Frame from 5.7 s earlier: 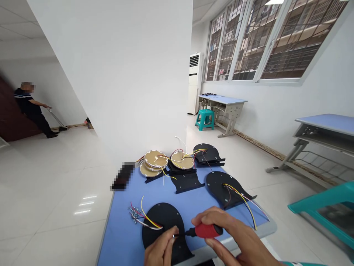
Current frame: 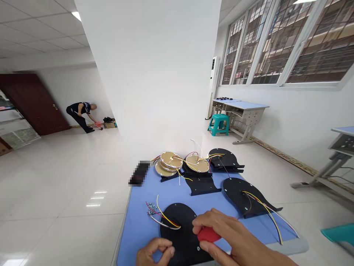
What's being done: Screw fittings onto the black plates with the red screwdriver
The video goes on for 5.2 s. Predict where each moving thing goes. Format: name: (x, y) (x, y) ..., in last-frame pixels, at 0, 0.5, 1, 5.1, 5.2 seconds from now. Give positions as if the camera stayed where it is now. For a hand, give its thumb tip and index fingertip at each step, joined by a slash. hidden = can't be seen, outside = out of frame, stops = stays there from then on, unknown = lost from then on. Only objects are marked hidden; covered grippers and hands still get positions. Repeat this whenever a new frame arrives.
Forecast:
red screwdriver: (206, 236) (195, 238) (183, 235) (193, 205) (199, 203)
right hand: (204, 241)/(192, 230) (195, 246)/(183, 240) (183, 239)/(176, 236) (193, 207)/(188, 207) (200, 204)/(195, 204)

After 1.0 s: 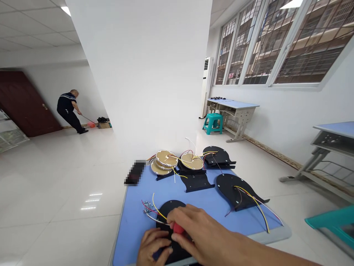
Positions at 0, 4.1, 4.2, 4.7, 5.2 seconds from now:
red screwdriver: (178, 229) (187, 200) (193, 198) (190, 199) (163, 208)
left hand: (169, 247)/(171, 244) (138, 224)/(141, 218) (133, 207)/(135, 203) (137, 205)/(139, 205) (150, 219)/(151, 216)
right hand: (177, 233)/(171, 231) (186, 202)/(182, 203) (193, 198)/(189, 199) (189, 201)/(186, 202) (166, 212)/(159, 214)

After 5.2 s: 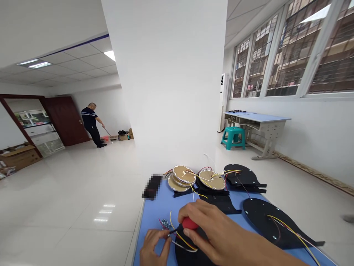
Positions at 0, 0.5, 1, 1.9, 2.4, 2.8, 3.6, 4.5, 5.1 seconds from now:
red screwdriver: (186, 225) (191, 214) (189, 204) (189, 205) (188, 206) (188, 204) (189, 202) (197, 206) (202, 208)
small silver screw: (168, 235) hidden hidden (190, 223) (190, 223) stops
left hand: (170, 237)/(170, 234) (176, 222)/(179, 220) (186, 216)/(190, 217) (187, 225)/(193, 223) (187, 225)/(192, 220) (186, 225)/(191, 220) (186, 225)/(190, 219) (160, 224)/(165, 224) (172, 222)/(174, 222)
right hand: (190, 229)/(182, 230) (192, 218)/(188, 218) (190, 204)/(184, 201) (184, 200)/(185, 195) (182, 203)/(183, 197) (185, 203)/(183, 195) (189, 203)/(183, 196) (197, 209)/(188, 202) (201, 210)/(193, 203)

